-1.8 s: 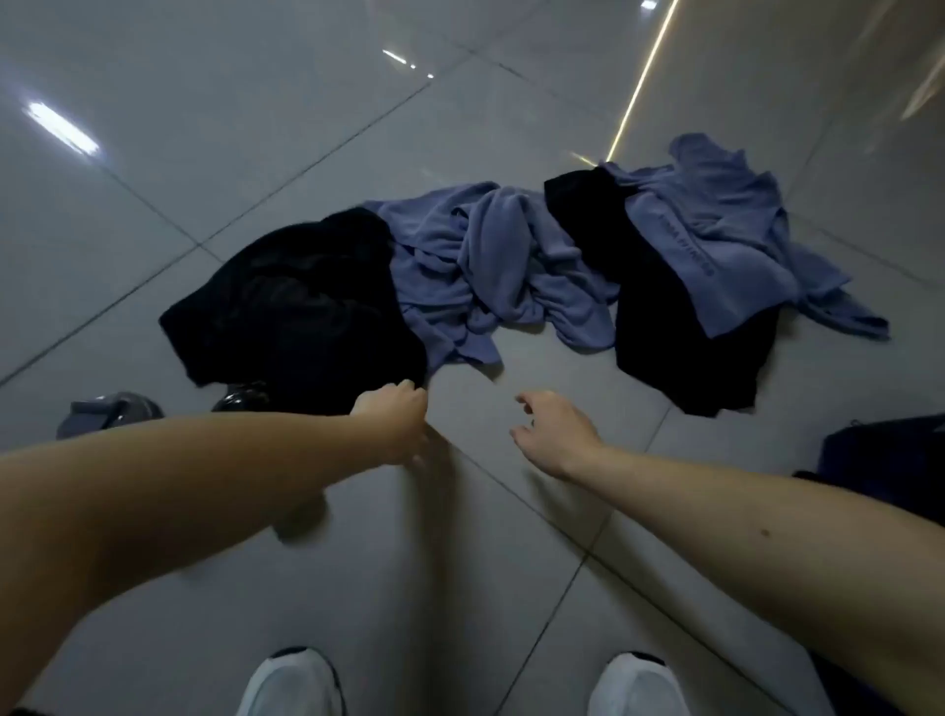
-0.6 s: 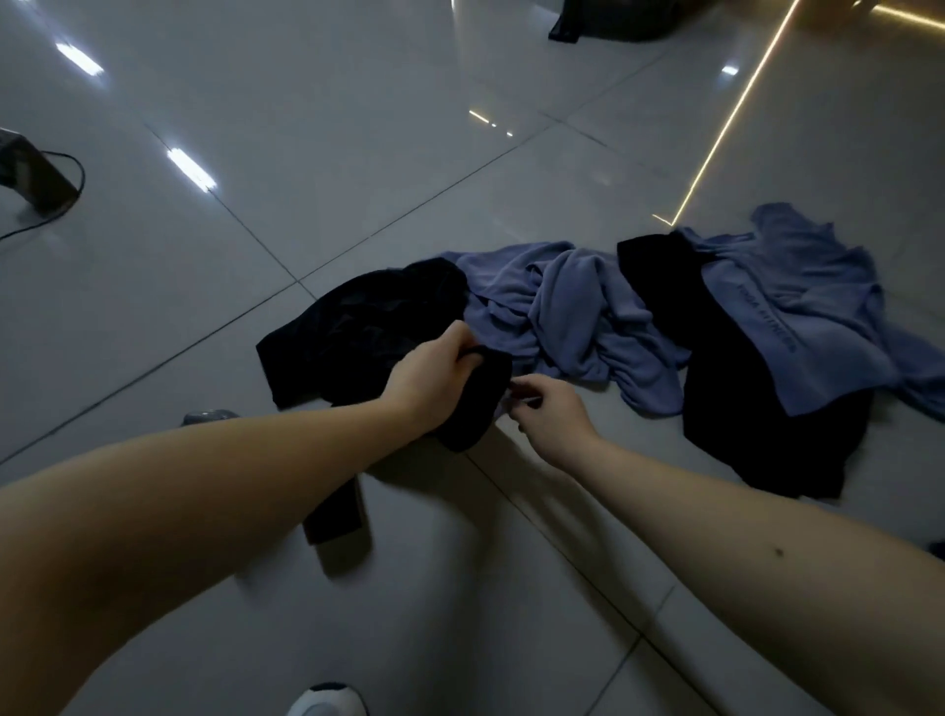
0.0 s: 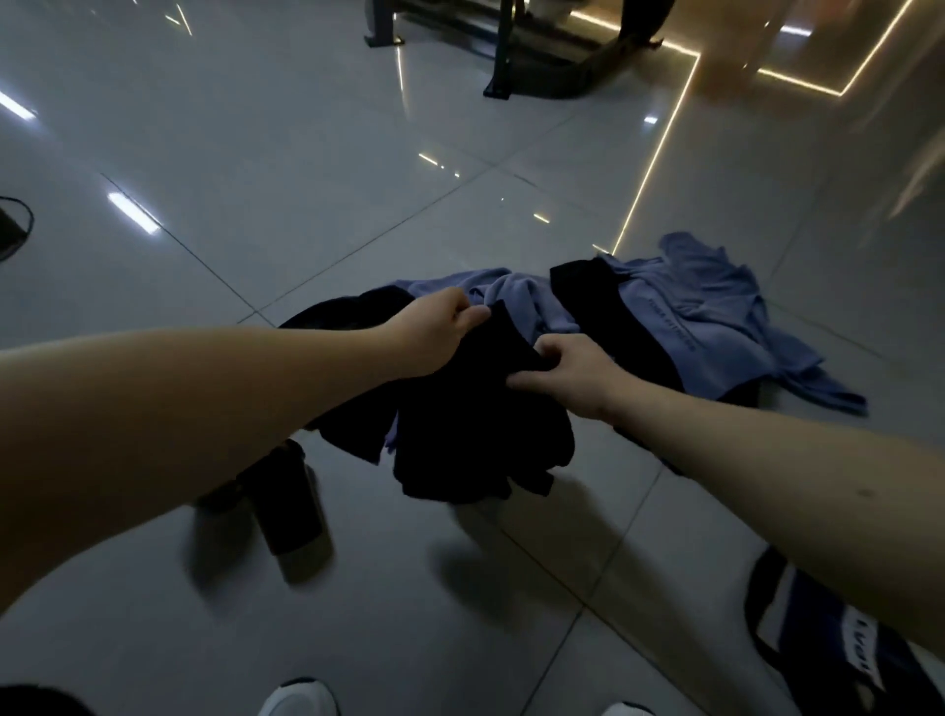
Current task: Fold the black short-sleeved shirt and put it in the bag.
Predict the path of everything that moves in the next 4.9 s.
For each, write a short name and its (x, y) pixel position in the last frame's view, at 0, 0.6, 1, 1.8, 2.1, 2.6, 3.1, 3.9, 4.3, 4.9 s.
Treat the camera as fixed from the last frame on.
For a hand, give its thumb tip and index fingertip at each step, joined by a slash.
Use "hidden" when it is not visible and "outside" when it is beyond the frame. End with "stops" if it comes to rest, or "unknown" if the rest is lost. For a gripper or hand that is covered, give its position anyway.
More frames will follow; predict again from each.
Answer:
black short-sleeved shirt: (480, 416) (541, 431) (508, 444) (528, 449) (534, 443) (524, 450) (559, 416) (573, 507) (551, 556) (540, 558)
left hand: (486, 307)/(457, 333) (476, 366)/(475, 353) (452, 382)/(435, 391) (472, 391)/(456, 404) (451, 339)/(441, 349) (469, 409)/(441, 395) (472, 346)/(449, 342) (474, 543)/(486, 533) (512, 563)/(489, 553) (497, 456)/(490, 456)
right hand: (506, 383)/(539, 377) (568, 327)/(580, 362) (563, 347)/(568, 373) (541, 327)/(531, 348) (560, 410)/(565, 400) (631, 377)/(644, 388) (716, 357)/(712, 360) (692, 537)/(693, 529) (653, 584)/(652, 577) (566, 446)/(573, 444)

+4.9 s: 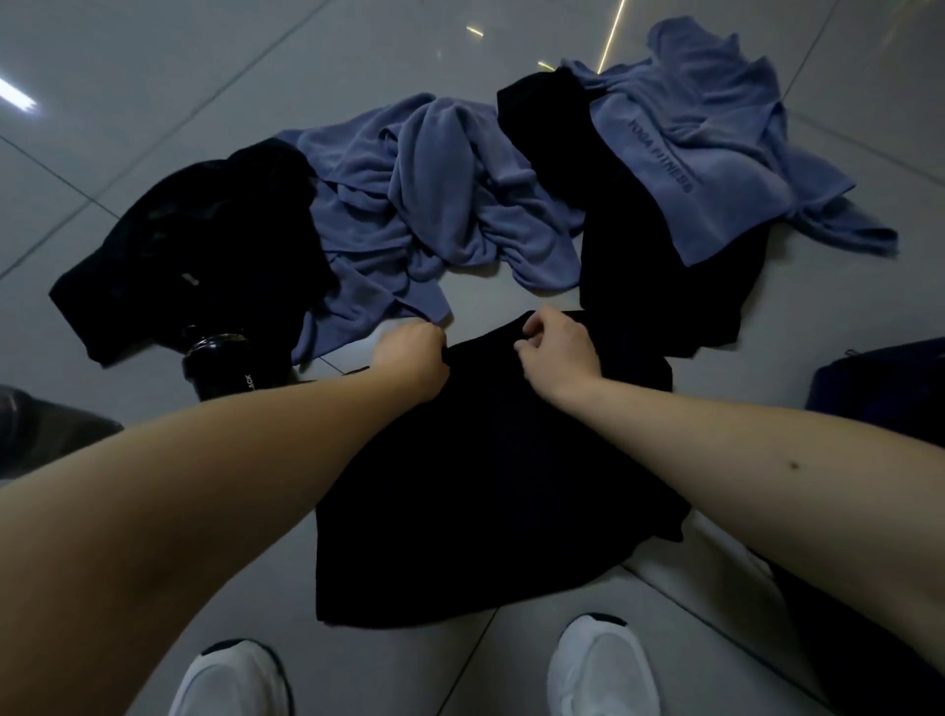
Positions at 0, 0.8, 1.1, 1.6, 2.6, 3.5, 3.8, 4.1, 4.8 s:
black short-sleeved shirt: (495, 472) (474, 494) (474, 488) (495, 484) (838, 525) hidden hidden (716, 670) (542, 412)
left hand: (435, 361)/(426, 362) (464, 420)/(466, 406) (454, 376)/(468, 364) (513, 384)/(526, 381) unknown
right hand: (520, 340)/(527, 336) (461, 402)/(463, 405) (477, 436)/(490, 401) (570, 475)/(566, 452) outside unknown

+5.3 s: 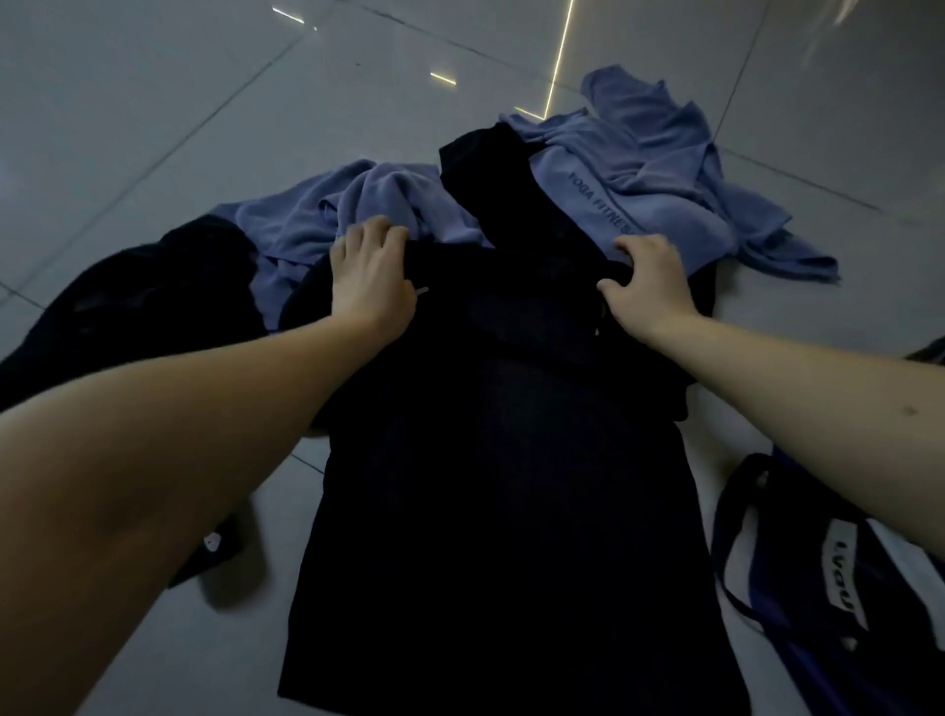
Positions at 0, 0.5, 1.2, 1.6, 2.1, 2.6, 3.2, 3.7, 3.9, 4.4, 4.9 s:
black short-sleeved shirt: (505, 480) (518, 492) (502, 503) (501, 475) (498, 457) (503, 463) (513, 540) outside outside (515, 610) (494, 506)
left hand: (402, 282)/(403, 242) (449, 521)/(440, 510) (418, 703)/(431, 667) (423, 601)/(410, 596) (382, 601)/(398, 564) (319, 544)/(349, 524) (343, 662)/(310, 597) outside outside (294, 533)/(292, 537) (306, 387)/(310, 382)
right hand: (598, 283)/(615, 254) (638, 555)/(646, 520) outside/(600, 713) (615, 664)/(595, 654) (588, 653)/(593, 584) (695, 584)/(661, 555) (775, 648)/(777, 654) outside outside (758, 544)/(740, 539) (654, 381)/(657, 389)

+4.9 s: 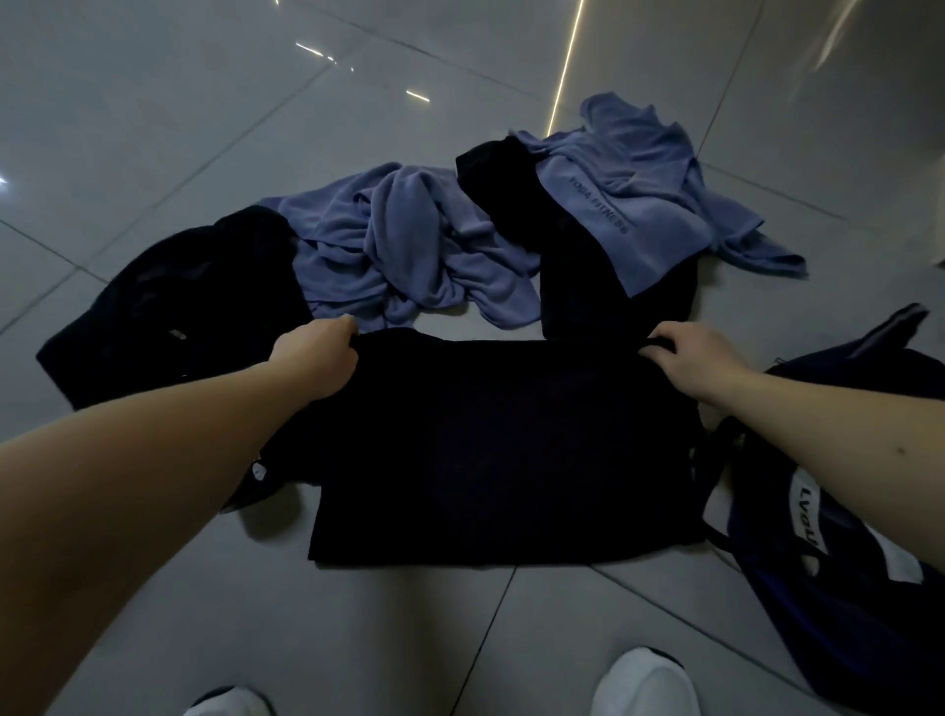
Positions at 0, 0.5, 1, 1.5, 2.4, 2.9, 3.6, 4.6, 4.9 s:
black short-sleeved shirt: (505, 450) (512, 441) (502, 445) (496, 440) (489, 441) (488, 438) (522, 457) (423, 481) (433, 472)
left hand: (346, 343)/(349, 341) (416, 379)/(419, 352) (529, 529)/(532, 490) (562, 552)/(585, 521) (635, 504)/(629, 493) (637, 490)/(628, 490) (682, 512)/(659, 512) (382, 549)/(390, 581) (388, 540)/(389, 569)
right hand: (643, 346)/(646, 354) (647, 389)/(667, 356) (672, 503)/(692, 478) (673, 517)/(719, 514) (643, 461)/(636, 455) (646, 400)/(642, 413) (691, 383)/(680, 368) (421, 460)/(432, 419) (502, 517)/(501, 496)

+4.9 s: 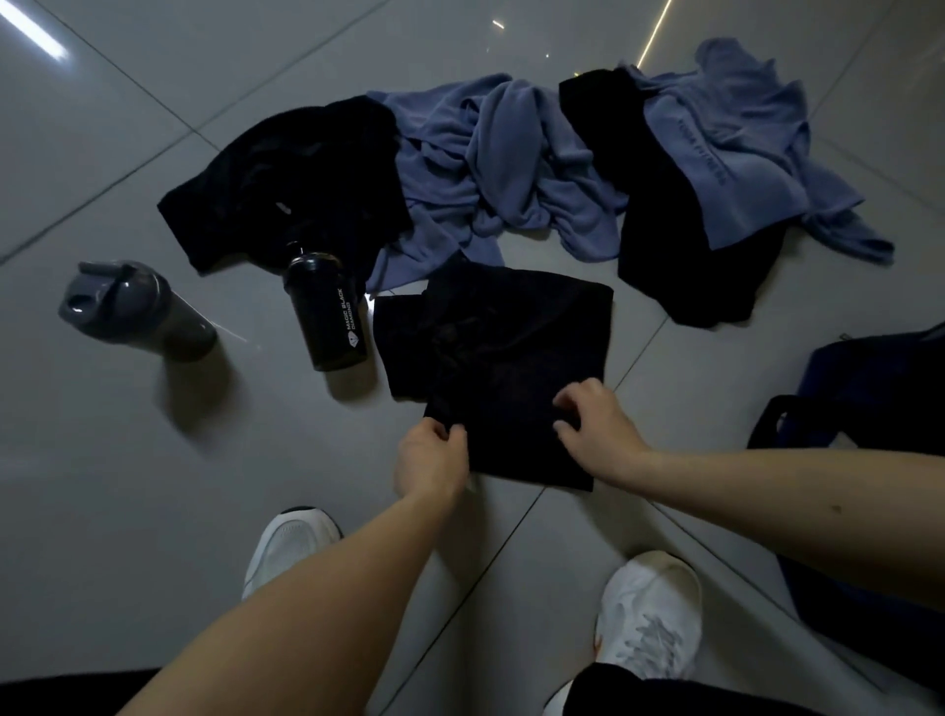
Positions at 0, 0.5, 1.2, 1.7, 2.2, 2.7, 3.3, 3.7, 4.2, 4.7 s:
black short-sleeved shirt: (502, 372) (506, 368) (507, 362) (516, 395) (534, 392) (535, 386) (528, 379) (537, 382) (523, 371) (540, 378)
left hand: (454, 421)/(451, 445) (448, 448)/(448, 441) (441, 448)/(451, 425) (457, 474)/(444, 457) (483, 335)/(466, 332) (486, 330)/(474, 309) (537, 409)/(536, 372) (522, 406)/(516, 385) (446, 346)/(383, 382) (502, 371)/(484, 343)
right hand: (558, 422)/(558, 405) (574, 486)/(568, 463) (588, 473)/(585, 458) (609, 488)/(599, 474) (616, 365)/(622, 365) (606, 360)/(620, 357) (601, 400)/(637, 408) (612, 401)/(640, 392) (533, 423)/(510, 366) (547, 364)/(537, 352)

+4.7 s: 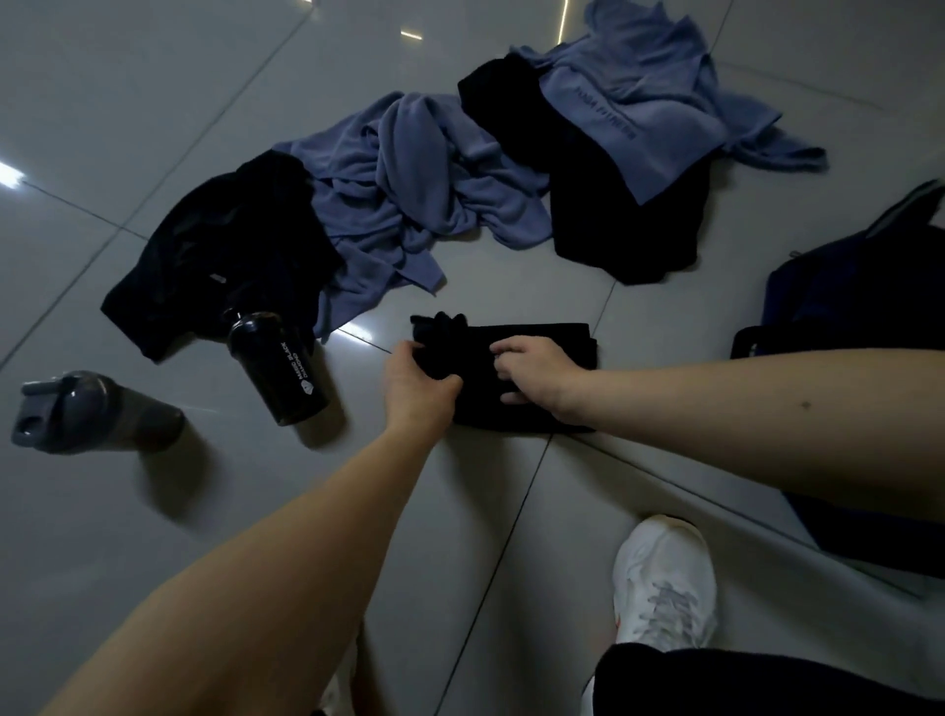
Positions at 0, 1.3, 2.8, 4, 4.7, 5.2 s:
black short-sleeved shirt: (495, 376) (560, 376) (750, 322) (769, 414) (758, 460) (689, 452)
navy duffel bag: (864, 325) (864, 325) (864, 325) (898, 406) (817, 357) (647, 331)
left hand: (455, 379)/(432, 357) (513, 364)/(510, 353) (774, 261)/(723, 277) (861, 294)/(828, 289) (716, 323)/(698, 330) (558, 372)/(551, 380)
right hand: (497, 361)/(487, 351) (551, 366)/(561, 356) (774, 301)/(801, 276) (803, 398)/(806, 391) (783, 442)/(785, 424) (729, 432)/(704, 395)

